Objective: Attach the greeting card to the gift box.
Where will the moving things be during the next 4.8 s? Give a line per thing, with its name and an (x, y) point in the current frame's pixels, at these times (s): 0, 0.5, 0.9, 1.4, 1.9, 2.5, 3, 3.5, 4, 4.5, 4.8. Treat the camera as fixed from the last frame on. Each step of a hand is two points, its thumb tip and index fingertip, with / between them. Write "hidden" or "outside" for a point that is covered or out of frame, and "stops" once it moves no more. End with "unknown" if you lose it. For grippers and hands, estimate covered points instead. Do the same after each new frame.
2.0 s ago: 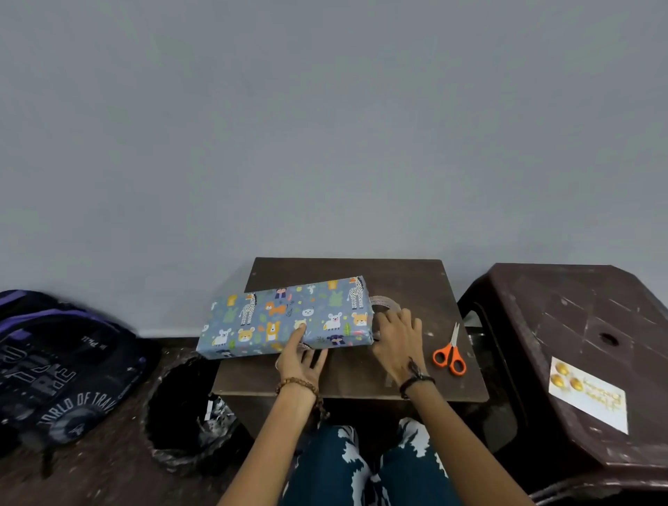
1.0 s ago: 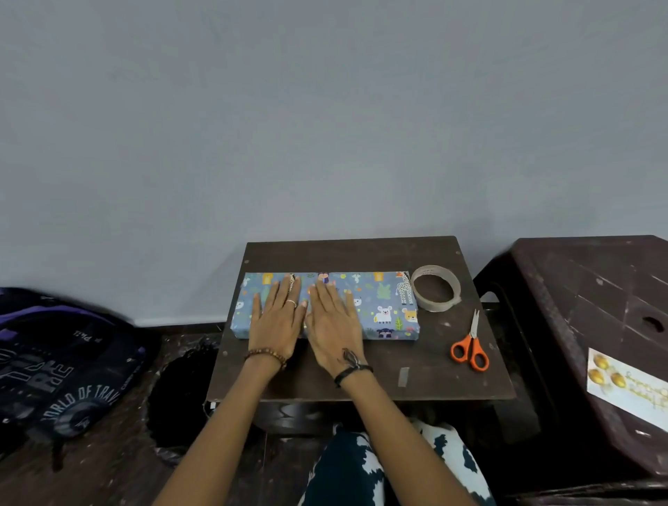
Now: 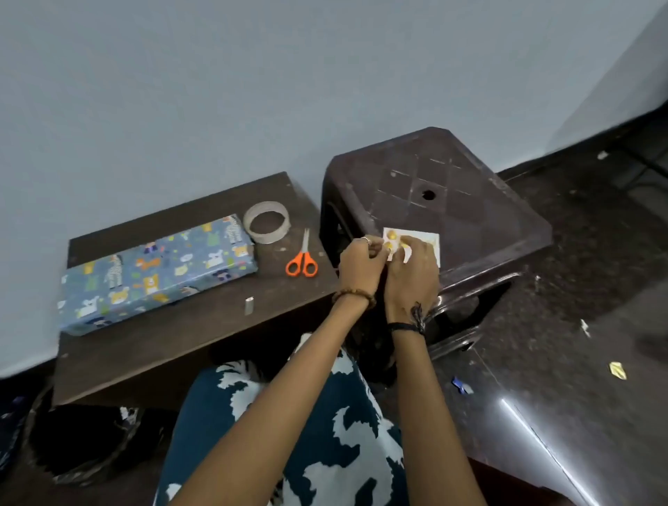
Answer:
white Happy Birthday card: (411, 247) (400, 245) (267, 256) (161, 260) (148, 247) (111, 249) (157, 263) (159, 263) (151, 265) stops
roll of clear tape: (266, 222) (266, 222) (266, 222) (266, 222) (266, 222) (266, 222) (266, 222) (264, 211) (177, 260) (122, 301) (118, 314)
left hand: (385, 250)/(382, 244) (379, 252)/(369, 241) (248, 233)/(258, 219) (103, 272)/(103, 263) (112, 263)/(83, 251) (99, 252)/(84, 243) (148, 279)/(129, 257) (159, 277)/(148, 257) (177, 237)/(200, 235) (103, 270)/(144, 262) (91, 272)/(153, 263)
right hand: (404, 247)/(407, 235) (414, 257)/(433, 244) (272, 244)/(275, 220) (187, 268)/(190, 262) (169, 262)/(171, 263) (134, 246)/(139, 233) (179, 249)/(186, 248) (270, 221)/(270, 220) (171, 249)/(148, 241) (128, 333)/(134, 289) (140, 323)/(141, 296)

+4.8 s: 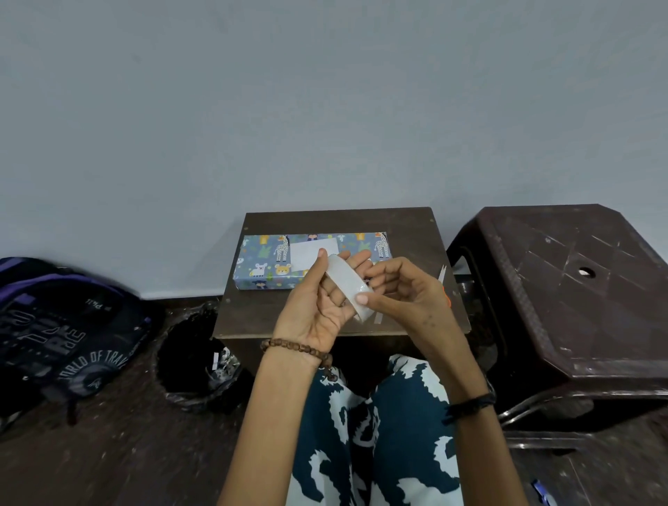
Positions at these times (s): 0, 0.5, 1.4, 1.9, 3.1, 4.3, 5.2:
white Happy Birthday card: (313, 252) (313, 252) (313, 252) (313, 252) (313, 256) (336, 268) (338, 274)
roll of clear tape: (349, 287) (347, 286) (359, 279) (405, 213) (422, 245) stops
small piece of clear tape: hidden hidden hidden (436, 261) (353, 276) (340, 271) (363, 278)
left hand: (328, 248)/(357, 255) (326, 249)/(356, 252) (340, 248)/(367, 252) (429, 220)/(429, 220) (317, 258)/(282, 251) (324, 268)/(331, 255) (339, 270)/(334, 250)
right hand: (355, 300)/(366, 279) (373, 282)/(359, 287) (384, 279)/(376, 281) (453, 262)/(440, 261) (355, 275)/(353, 280) (338, 266)/(346, 278) (368, 268)/(374, 273)

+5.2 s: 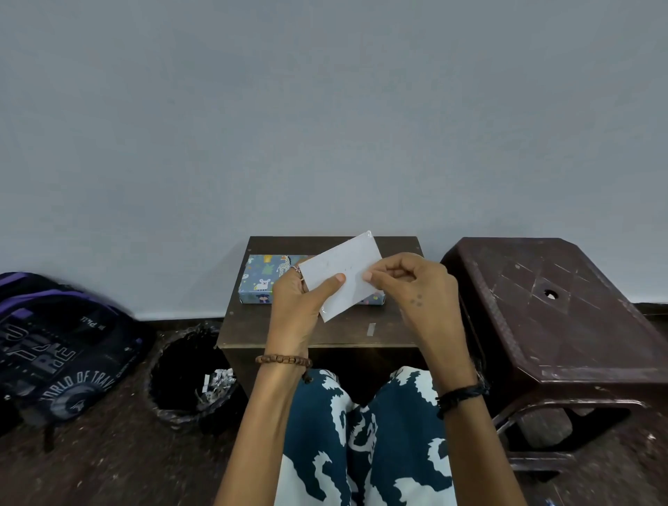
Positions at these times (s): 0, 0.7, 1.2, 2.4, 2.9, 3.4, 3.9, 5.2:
white Happy Birthday card: (341, 274) (358, 275) (356, 282) (355, 286) (337, 316) (311, 263) (313, 266) (314, 269)
left hand: (342, 271)/(338, 254) (360, 274)/(358, 260) (353, 275)/(352, 259) (323, 254)/(360, 270) (331, 316)/(322, 302) (309, 263)/(293, 253) (312, 266)/(296, 255) (309, 271)/(307, 272)
right hand: (366, 268)/(371, 271) (360, 269)/(372, 269) (374, 275)/(383, 273) (333, 312)/(353, 277) (346, 319)/(335, 322) (321, 261)/(321, 276) (322, 265)/(334, 275) (330, 288)/(326, 279)

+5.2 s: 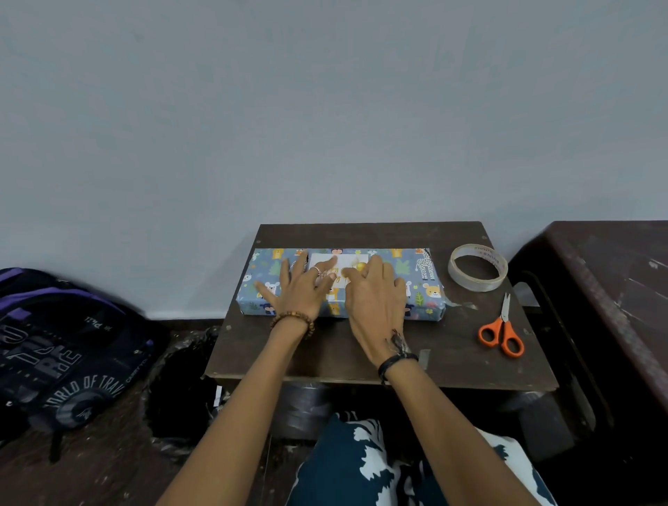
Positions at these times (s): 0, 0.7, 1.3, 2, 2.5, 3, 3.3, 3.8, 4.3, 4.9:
roll of clear tape: (477, 267) (477, 267) (477, 267) (459, 274) (446, 282) (462, 272) (471, 268) (476, 268) (486, 274) (465, 251)
small piece of clear tape: hidden hidden hidden hidden hidden hidden hidden hidden (451, 290) (416, 296)
left hand: (332, 271)/(330, 271) (276, 284)/(236, 273) (438, 320)/(436, 290) (488, 259)/(479, 221) (437, 240)/(452, 264) (447, 287)/(451, 283) (448, 280)/(443, 290) (445, 289)/(445, 287) (448, 283)/(455, 285) (410, 291)/(418, 296)
right hand: (362, 295)/(355, 282) (426, 286)/(454, 277) (510, 306)/(504, 285) (490, 278)/(484, 265) (489, 304)/(481, 281) (517, 296)/(494, 288) (531, 292)/(493, 272) (510, 295)/(494, 273) (517, 285)/(496, 279) (461, 261)/(469, 243)

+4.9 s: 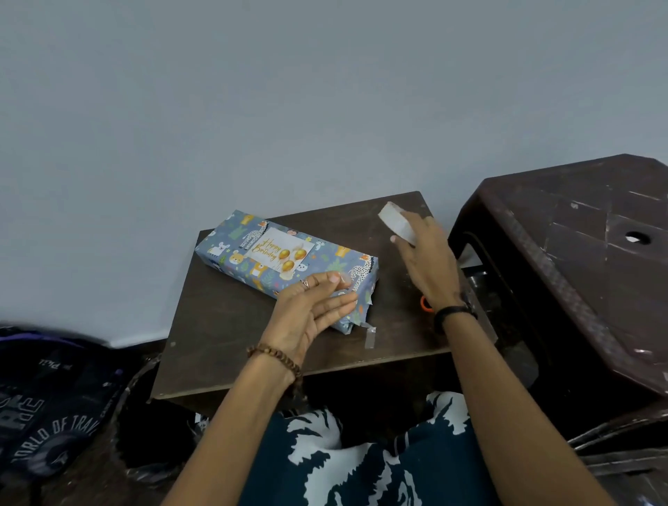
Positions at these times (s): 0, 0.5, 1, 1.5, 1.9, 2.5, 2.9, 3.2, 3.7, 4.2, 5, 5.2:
gift box in blue animal-print paper: (287, 265) (287, 265) (287, 265) (286, 265) (286, 264) (287, 264) (286, 264) (286, 263) (285, 263) (286, 262) (278, 276) (280, 277)
roll of clear tape: (400, 223) (393, 239) stops
small piece of clear tape: (345, 279) (350, 291) (354, 304) (397, 299) (391, 300) (388, 303) (376, 308) (367, 309) (363, 315) hidden hidden hidden
left hand: (339, 275)/(347, 278) (346, 291)/(354, 290) (350, 302)/(347, 299) (311, 353)/(358, 305) (295, 317)/(352, 296) (303, 331)/(349, 315) (302, 332)/(348, 312) (311, 326)/(357, 307) (308, 320)/(347, 300) (341, 296)/(368, 264) (345, 284)/(357, 242) (282, 302)/(268, 265)
right hand: (396, 235)/(403, 214) (393, 256)/(381, 252) (361, 301)/(347, 301) (404, 296)/(398, 297) (398, 294)/(397, 297) (396, 301)/(397, 299) (383, 304)/(378, 314) (374, 305)/(371, 315) (365, 339)/(355, 325) (361, 333)/(348, 332) (365, 290)/(377, 263) (355, 293)/(380, 263)

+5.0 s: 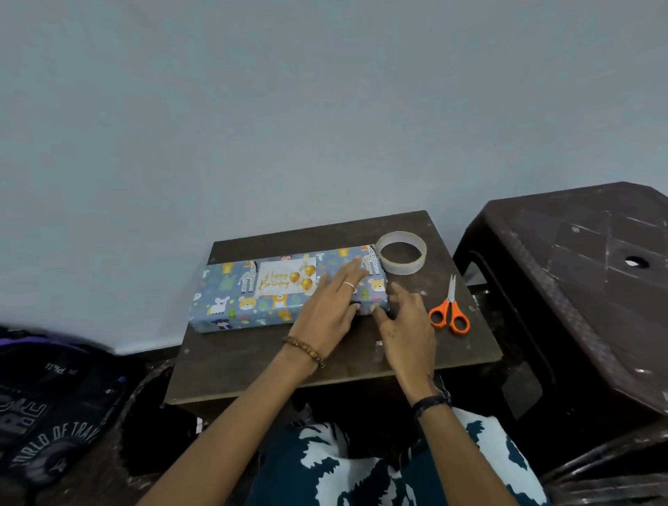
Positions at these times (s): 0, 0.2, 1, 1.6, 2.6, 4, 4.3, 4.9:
gift box in blue animal-print paper: (290, 288) (291, 288) (272, 284) (272, 284) (272, 284) (275, 282) (284, 284) (334, 233)
roll of clear tape: (401, 252) (401, 252) (398, 251) (518, 188) (538, 212) stops
orange-handled scissors: (450, 310) (450, 310) (450, 310) (450, 310) (450, 305) (555, 248) stops
left hand: (356, 298)/(369, 257) (295, 313)/(283, 276) (383, 237)/(369, 241) (491, 194)/(490, 184) (446, 304)/(447, 300) (288, 291)/(280, 283) (214, 296)/(193, 297) (278, 262)/(250, 257)
right hand: (375, 303)/(387, 278) (366, 306)/(390, 278) (422, 245)/(426, 255) (518, 209)/(569, 194) (471, 299)/(462, 298) (359, 268)/(367, 262) (341, 281)/(359, 270) (392, 238)/(403, 219)

